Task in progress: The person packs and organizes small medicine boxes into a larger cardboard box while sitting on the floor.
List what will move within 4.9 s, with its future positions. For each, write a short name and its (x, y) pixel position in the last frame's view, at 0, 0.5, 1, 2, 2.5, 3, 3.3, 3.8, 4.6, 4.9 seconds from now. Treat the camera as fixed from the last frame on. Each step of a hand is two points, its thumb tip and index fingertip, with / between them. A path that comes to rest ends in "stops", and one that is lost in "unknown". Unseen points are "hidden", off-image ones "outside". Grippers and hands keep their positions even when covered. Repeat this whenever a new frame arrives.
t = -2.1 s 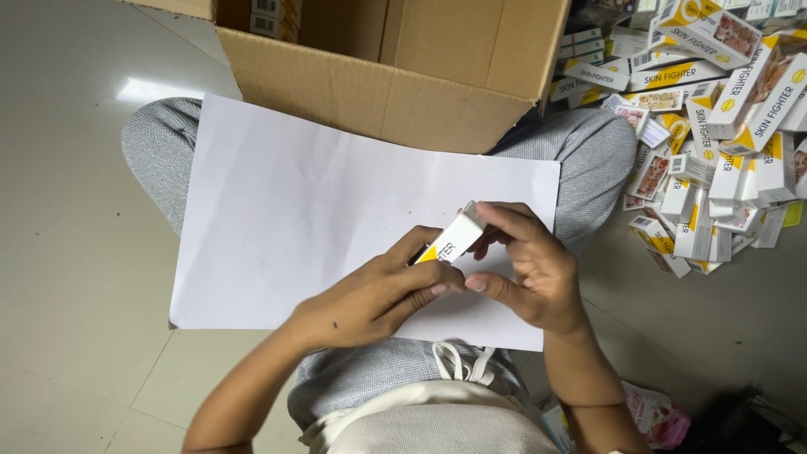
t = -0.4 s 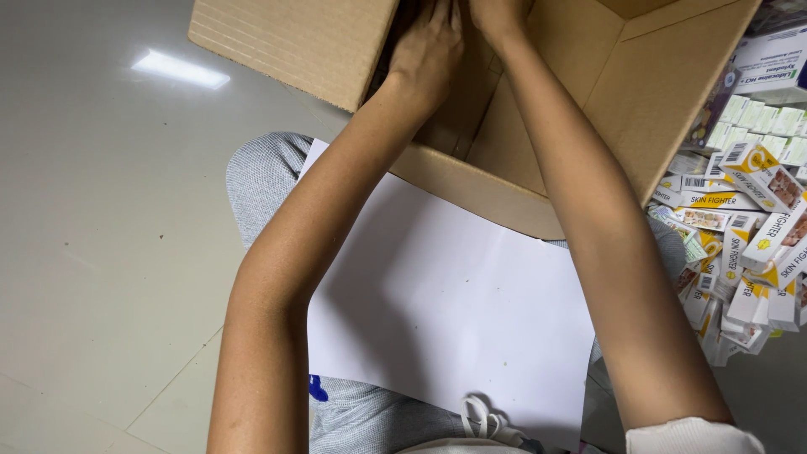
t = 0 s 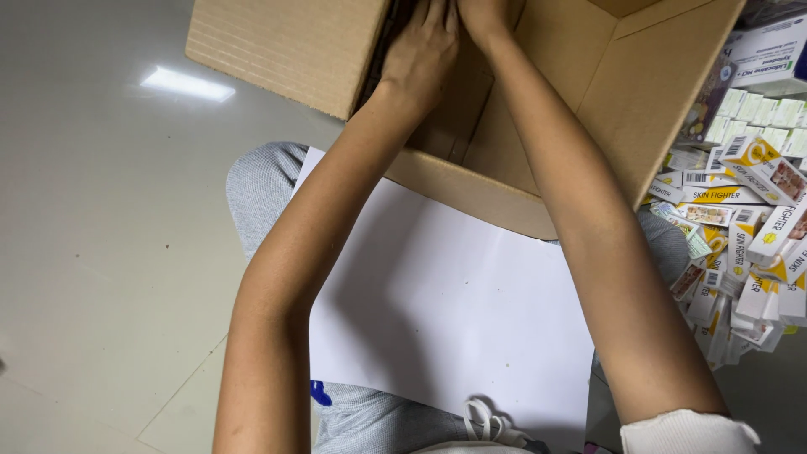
white and yellow Skin Fighter box: hidden hidden hidden (710, 277) (710, 277) (685, 265) (708, 297) (644, 341) (565, 343) (551, 340)
white and yellow Skin Fighter box: (704, 349) (704, 349) (704, 349) (704, 349) (701, 339) (691, 369) stops
left hand: (431, 66)/(445, 7) (436, 49)/(441, 15) (426, 72)/(447, 0) (471, 129)/(470, 125) (462, 124)/(463, 123) (459, 128)/(460, 129) (477, 134)/(482, 127) (603, 367)/(622, 316) (521, 337)/(531, 309) (515, 329)/(524, 305)

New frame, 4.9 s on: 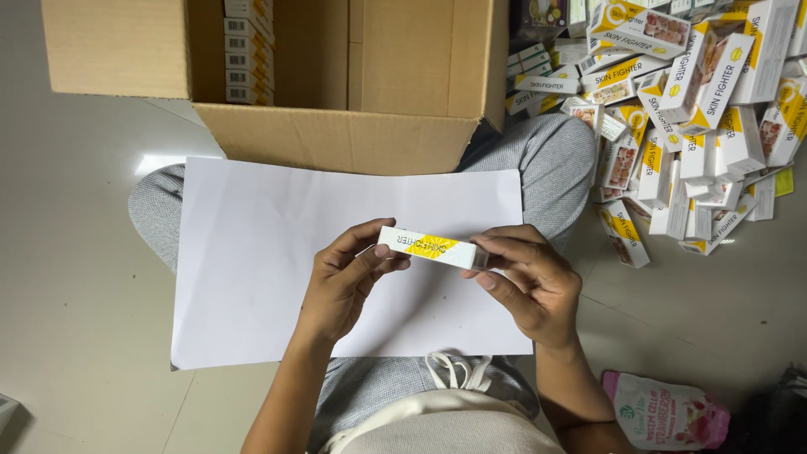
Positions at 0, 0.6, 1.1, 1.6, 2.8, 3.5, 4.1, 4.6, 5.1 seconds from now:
white and yellow Skin Fighter box: (429, 247) (416, 248) (414, 252) (401, 208) outside outside outside outside outside
left hand: (382, 249)/(392, 224) (369, 263)/(362, 239) (367, 270)/(358, 239) (369, 232)/(365, 198) outside (255, 7)/outside (255, 25)/outside (306, 56)/(313, 42) (426, 209)/(432, 192)
right hand: (484, 273)/(487, 241) (474, 274)/(475, 236) (482, 267)/(477, 236) (443, 231)/(445, 196) outside outside (529, 114)/(523, 101) (628, 135)/(642, 127) (637, 89)/(650, 82)

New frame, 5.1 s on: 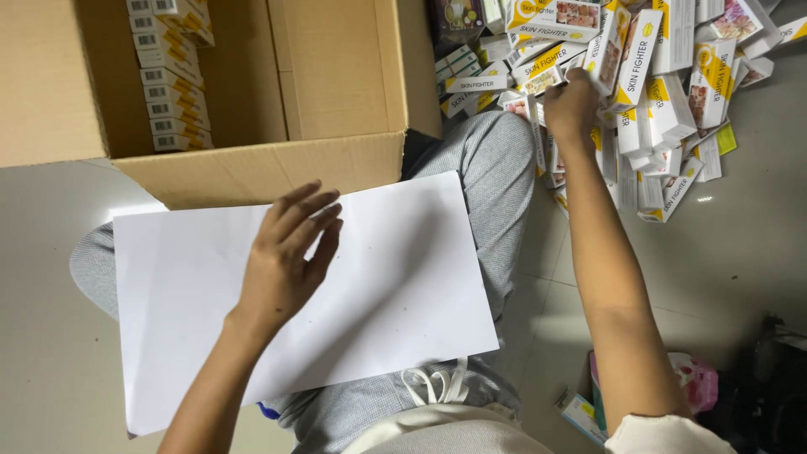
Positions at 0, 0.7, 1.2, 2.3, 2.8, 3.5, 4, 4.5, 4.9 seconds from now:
white and yellow Skin Fighter box: (542, 83) (564, 76) (543, 115) (249, 389) (269, 380) (264, 373) (264, 365) (267, 358) (283, 341)
left hand: (337, 225)/(339, 208) (348, 268)/(350, 254) (316, 292)/(317, 274) (315, 366)/(304, 347) (324, 367)/(317, 346) (308, 342)/(297, 323) (305, 324)/(293, 303) (306, 310)/(296, 291) (311, 307)/(304, 286)
right hand: (551, 85)/(562, 77) (540, 84)/(559, 83) (610, 121)/(623, 101) (413, 277)/(398, 248) (411, 280)/(400, 250) (405, 290)/(396, 262) (402, 289)/(394, 268) (394, 292)/(389, 268) (400, 277)/(393, 255)

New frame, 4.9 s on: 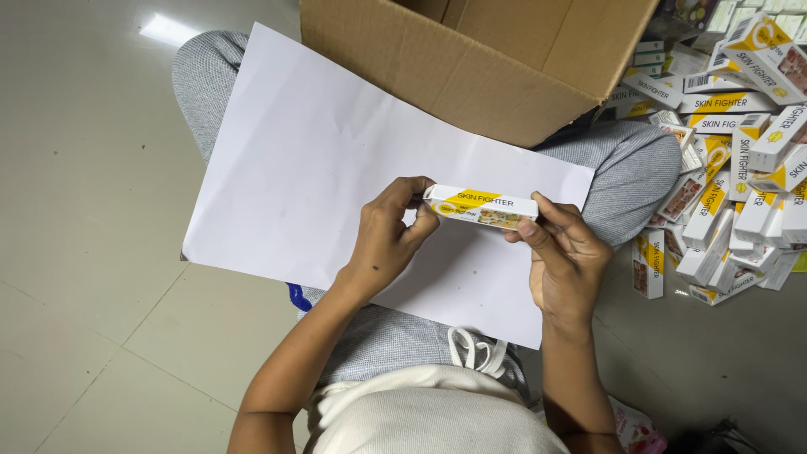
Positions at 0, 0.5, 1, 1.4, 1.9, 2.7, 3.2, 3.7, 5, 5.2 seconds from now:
white and yellow Skin Fighter box: (480, 207) (487, 212) (489, 213) (494, 215) (507, 221) (472, 225) (529, 199) (507, 217) (497, 239) (495, 245)
left hand: (429, 208)/(432, 186) (432, 212)/(435, 197) (435, 214)/(442, 205) (428, 214)/(436, 210) (457, 255)/(461, 213) (427, 191)/(449, 168) (450, 217)/(459, 197) (446, 234)/(444, 211) (446, 276)/(441, 258) (444, 272)/(434, 261)
right hand: (529, 225)/(537, 201) (535, 227)/(544, 203) (539, 224)/(544, 201) (543, 216)/(537, 196) (555, 217)/(545, 193) (511, 253)/(521, 233) (588, 201)/(585, 172) (553, 222)/(549, 195) (539, 229)/(525, 202) (534, 237)/(524, 207)

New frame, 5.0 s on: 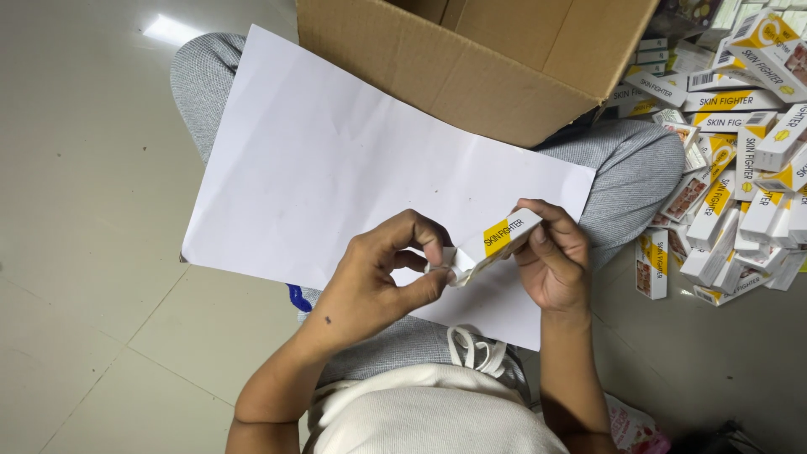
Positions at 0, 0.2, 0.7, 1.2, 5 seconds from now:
left hand: (445, 279)/(439, 260) (443, 274)/(433, 263) (454, 260)/(460, 222) (443, 242)/(440, 217) unknown
right hand: (538, 231)/(524, 204) (533, 239)/(523, 210) (549, 228)/(538, 201) (554, 243)/(552, 213) outside

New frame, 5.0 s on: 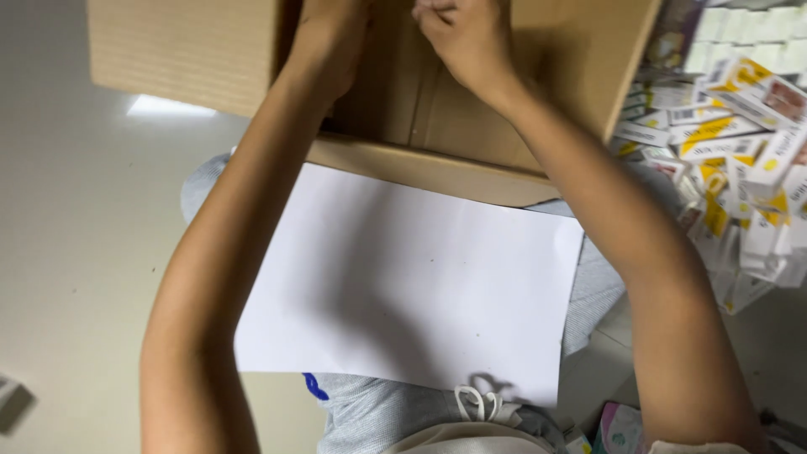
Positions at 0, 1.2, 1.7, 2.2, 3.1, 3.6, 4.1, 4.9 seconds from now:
white and yellow Skin Fighter box: hidden (673, 139) (563, 257) (535, 285) (504, 283) (504, 269) (509, 271) (494, 284)
right hand: (425, 5)/(432, 5) (677, 164)/(687, 149) (575, 277)/(584, 247) (548, 299)/(561, 275) (511, 299)/(517, 272) (512, 285)/(521, 261) (518, 285)/(542, 250) (518, 288)/(529, 275)

